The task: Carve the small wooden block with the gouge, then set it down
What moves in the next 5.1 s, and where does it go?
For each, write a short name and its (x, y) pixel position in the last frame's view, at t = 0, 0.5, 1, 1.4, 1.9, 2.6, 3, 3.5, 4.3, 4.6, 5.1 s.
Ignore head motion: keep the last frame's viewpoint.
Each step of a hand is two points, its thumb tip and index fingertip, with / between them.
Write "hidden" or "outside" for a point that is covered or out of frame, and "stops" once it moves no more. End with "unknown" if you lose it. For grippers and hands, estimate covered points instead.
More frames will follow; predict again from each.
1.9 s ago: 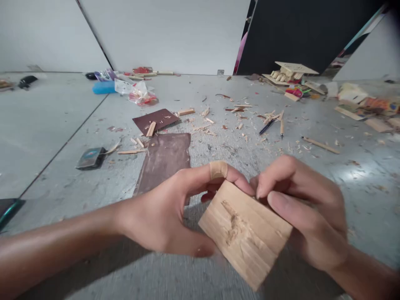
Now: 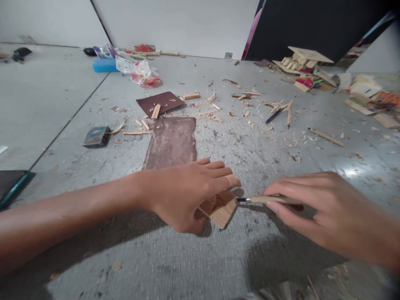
small carved wooden block: (219, 207) (219, 206) (220, 206) (222, 210) (224, 212) (224, 213) (223, 213) (222, 212) (223, 213) (222, 213) (225, 216)
wooden-handled carving gouge: (270, 200) (261, 194) (259, 192) (256, 191) (256, 197) (257, 198) (257, 199) (258, 196) (255, 199) (254, 201) (262, 202)
left hand: (204, 221)/(234, 196) (206, 218)/(220, 193) (207, 216)/(224, 198) (219, 221)/(218, 205) (220, 219)/(215, 207) (217, 218)/(220, 206) (215, 217)/(221, 204) (213, 219)/(222, 205) (217, 215)/(219, 207) (220, 214)/(220, 209) (217, 221)/(221, 207)
right hand: (267, 207)/(265, 208) (259, 195)/(255, 201) (259, 192)/(257, 199) (251, 191)/(268, 200) (257, 196)/(258, 199) (255, 200)/(254, 199) (257, 202)/(253, 198) (255, 198)/(247, 199) (254, 201)/(249, 197) (252, 204)/(247, 201) (260, 202)/(259, 204)

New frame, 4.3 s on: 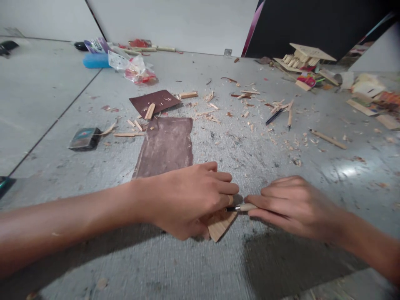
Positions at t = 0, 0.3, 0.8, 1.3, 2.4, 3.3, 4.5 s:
wooden-handled carving gouge: (254, 208) (253, 210) (261, 212) (259, 211) (256, 206) (257, 213) (261, 228)
left hand: (213, 225)/(215, 217) (216, 224)/(216, 219) (213, 231)/(217, 217) (211, 233)/(219, 215) (217, 229)/(219, 222) (219, 222)/(220, 222) (227, 210)/(222, 216)
right hand: (253, 210)/(248, 205) (250, 214)/(245, 210) (259, 212)/(258, 214) (256, 211)/(259, 215) (253, 210)/(254, 208) (252, 215)/(250, 214) (260, 225)/(247, 220)

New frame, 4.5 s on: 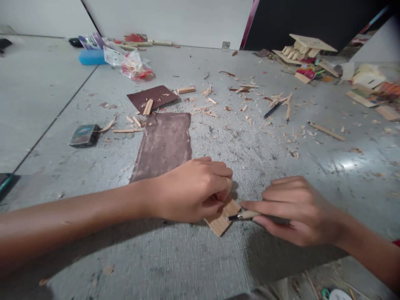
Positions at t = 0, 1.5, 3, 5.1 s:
small carved wooden block: (221, 217) (235, 196) (222, 199) (221, 196)
wooden-handled carving gouge: (258, 216) (297, 171) (259, 191) (240, 189)
left hand: (225, 200)/(220, 205) (228, 219)/(245, 173) (212, 212)/(222, 189) (212, 211)/(220, 185)
right hand: (257, 213)/(244, 209) (298, 170)/(284, 165) (257, 188)/(251, 190) (255, 194)/(268, 206)

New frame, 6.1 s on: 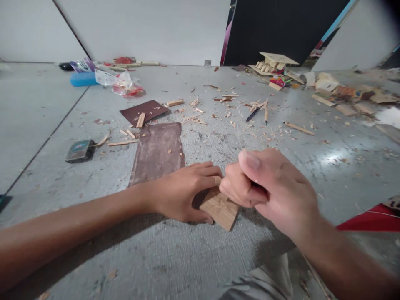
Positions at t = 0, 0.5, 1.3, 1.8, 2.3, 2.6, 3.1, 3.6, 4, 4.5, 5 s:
small carved wooden block: (221, 208) (221, 209) (238, 205) (233, 203) (249, 205) (243, 207) (233, 210) (234, 196) (232, 198) (215, 189) (214, 188)
wooden-handled carving gouge: (256, 187) hidden hidden hidden hidden hidden (312, 171) (285, 159) (269, 152) (254, 146) (247, 160)
left hand: (217, 222)/(220, 199) (226, 233)/(225, 199) (230, 240)/(242, 176) (235, 224)/(239, 191) (261, 235)/(254, 177) (225, 230)/(224, 171) (232, 231)/(239, 194) (235, 226)/(232, 176) (229, 232)/(230, 173) (216, 216)/(224, 171) (219, 209)/(221, 180)
right hand: (241, 148)/(266, 200) (236, 149)/(260, 196) (247, 150)/(265, 191) (255, 157)/(277, 193) (292, 135)/(320, 181) (263, 158)/(290, 196) outside/(388, 161) (248, 167)/(261, 183) (242, 176)/(260, 189) (281, 149)/(274, 169) (257, 133)/(274, 157)

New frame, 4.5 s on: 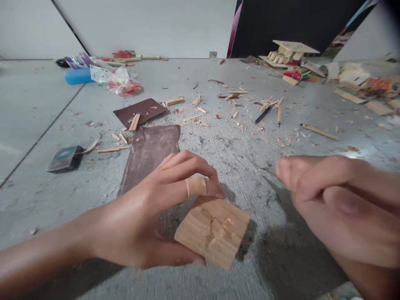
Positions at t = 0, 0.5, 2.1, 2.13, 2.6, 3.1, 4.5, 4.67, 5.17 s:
small carved wooden block: (213, 231) (215, 213) (214, 211) (214, 212) (212, 212) (208, 200) (211, 205) (210, 204) (204, 192)
wooden-handled carving gouge: (271, 172) (259, 184) (293, 206) (293, 204) (276, 175) (299, 214) (271, 213) (271, 216) (274, 213)
left hand: (214, 266)/(227, 201) (220, 243)/(224, 198) (219, 242)/(219, 196) (218, 242)/(219, 196) (216, 237)/(219, 193) (200, 192)/(204, 184) (225, 249)/(210, 180) (225, 245)/(211, 180) (212, 210)/(205, 181)
right hand: (321, 187)/(304, 211) (276, 150)/(298, 182) (246, 196)/(269, 220) (249, 194)/(270, 218) (281, 162)/(273, 195) (257, 206)/(252, 213) (239, 225)/(221, 198) (238, 225)/(220, 201) (240, 206)/(223, 200)

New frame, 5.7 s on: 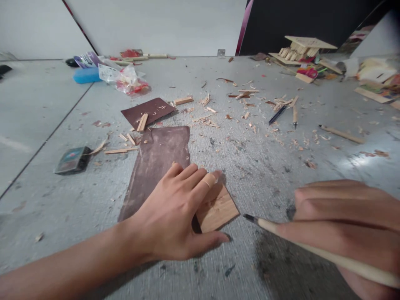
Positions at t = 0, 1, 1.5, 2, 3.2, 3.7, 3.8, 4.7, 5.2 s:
wooden-handled carving gouge: (312, 248) (284, 236) hidden hidden (252, 228) (252, 227) (252, 227) (264, 214) (268, 202)
left hand: (231, 240)/(223, 178) (220, 223)/(212, 204) (224, 222)/(216, 208) (226, 222)/(215, 211) (227, 219)/(215, 210) (226, 217)/(213, 210) (226, 216)/(213, 209) (207, 218)/(190, 183) unknown
right hand: (324, 264)/(278, 238) (276, 229)/(258, 237) unknown

